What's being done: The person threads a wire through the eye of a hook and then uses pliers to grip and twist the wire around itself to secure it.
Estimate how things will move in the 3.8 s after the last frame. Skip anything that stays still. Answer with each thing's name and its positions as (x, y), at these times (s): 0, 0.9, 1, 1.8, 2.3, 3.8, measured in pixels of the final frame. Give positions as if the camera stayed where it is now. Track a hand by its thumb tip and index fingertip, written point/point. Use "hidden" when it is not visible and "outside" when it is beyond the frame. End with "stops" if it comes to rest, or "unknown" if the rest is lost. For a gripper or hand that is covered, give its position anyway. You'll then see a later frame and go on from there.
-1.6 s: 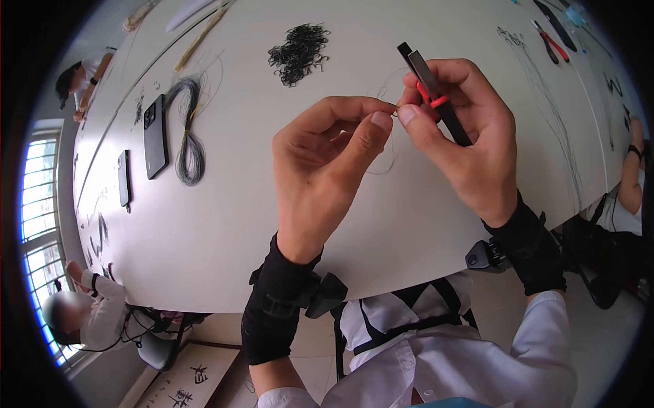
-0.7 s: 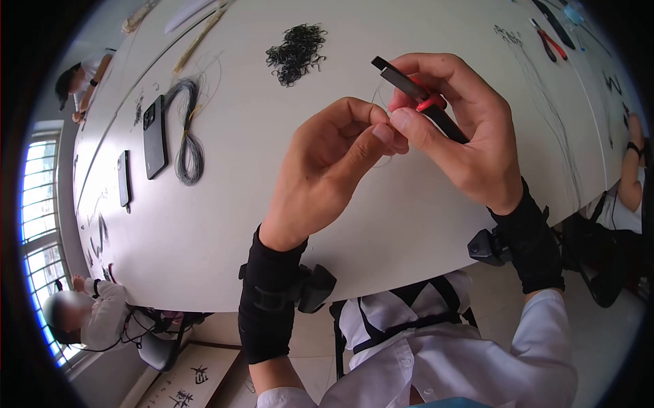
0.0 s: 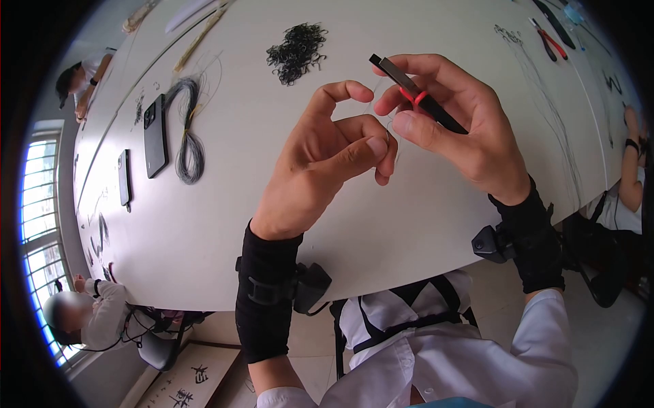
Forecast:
thin looped wire strand: (388, 118) (401, 136) (400, 136) (400, 138) stops
left hand: (381, 141)/(373, 93) (385, 123)/(379, 113) (382, 123)/(377, 112) (381, 130)/(374, 115) (378, 134)/(374, 117) (377, 136)/(377, 119)
right hand: (405, 119)/(381, 74) (403, 113)/(386, 90) (403, 112)/(386, 90) (401, 116)/(383, 90) (398, 119)/(384, 95) (403, 123)/(386, 97)

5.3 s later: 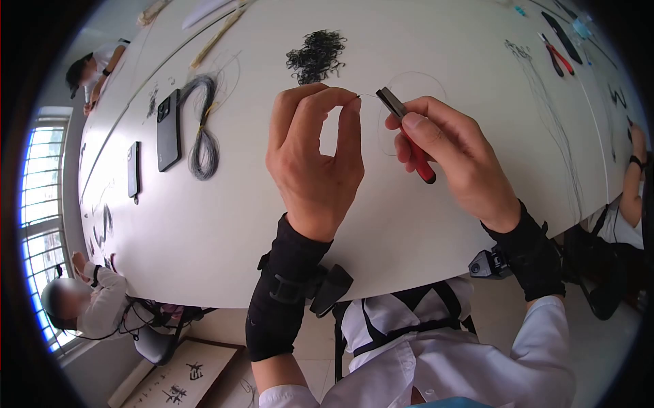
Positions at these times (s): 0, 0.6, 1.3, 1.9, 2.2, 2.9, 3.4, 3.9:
red and black flat-nose pliers: (409, 131) (409, 137) (439, 163) (441, 113) (474, 72) (459, 88) stops
thin looped wire strand: (399, 100) (404, 100) (403, 102) (414, 123) (422, 118) (407, 114) (407, 118) (413, 116)
small black fishing hook: (359, 96) (370, 101) (359, 90) (411, 123) (406, 119) (396, 112) (393, 116) (392, 123)
left hand: (350, 105)/(348, 98) (360, 111)/(357, 103) (351, 101)/(349, 91) (398, 127)/(398, 116) (391, 126)/(388, 118) (382, 125)/(383, 114) (375, 124)/(393, 121) (365, 124)/(395, 143)
right hand: (405, 120)/(391, 138) (399, 124)/(392, 151) (428, 166)/(416, 161) (425, 119)/(418, 131) (466, 80)/(465, 79) (425, 136)/(421, 111) (424, 148)/(415, 151) (453, 116)/(429, 135)

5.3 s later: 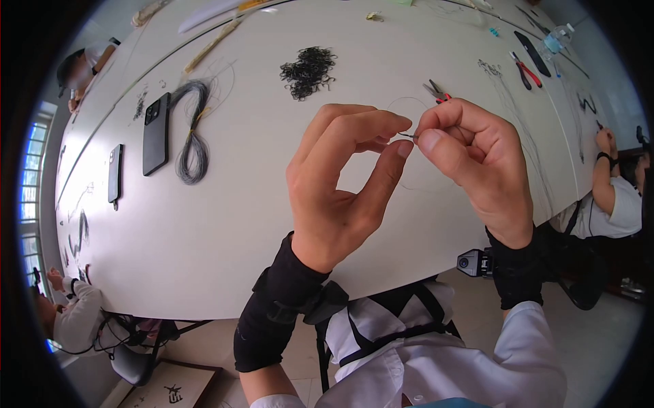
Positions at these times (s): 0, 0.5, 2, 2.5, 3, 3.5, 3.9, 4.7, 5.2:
red and black flat-nose pliers: (442, 98) (442, 98) (442, 98) (442, 98) (442, 98) (442, 98) (451, 109) (422, 160) (419, 159)
thin looped wire strand: (416, 137) (417, 138) (416, 137) (413, 137) (410, 133) (416, 119) (410, 126) (406, 115) (405, 115)
small black fishing hook: (407, 136) (415, 144) (413, 143) (411, 142) (407, 139) (400, 133) (387, 125) (387, 124) (382, 122)
left hand: (400, 146)/(397, 125) (400, 154)/(398, 139) (394, 136)/(414, 156) (388, 137)/(413, 157) (395, 139)/(406, 141) (399, 138)/(393, 137) (381, 128)/(386, 131) (384, 128)/(380, 129) (378, 125)/(375, 129)
right hand: (422, 138)/(418, 140) (421, 146)/(421, 144) (422, 139)/(422, 140) (421, 139)/(418, 141) (416, 138)/(417, 139) (442, 114)/(439, 103) (449, 121)/(463, 95) (436, 145)/(420, 173) (426, 146)/(418, 175)

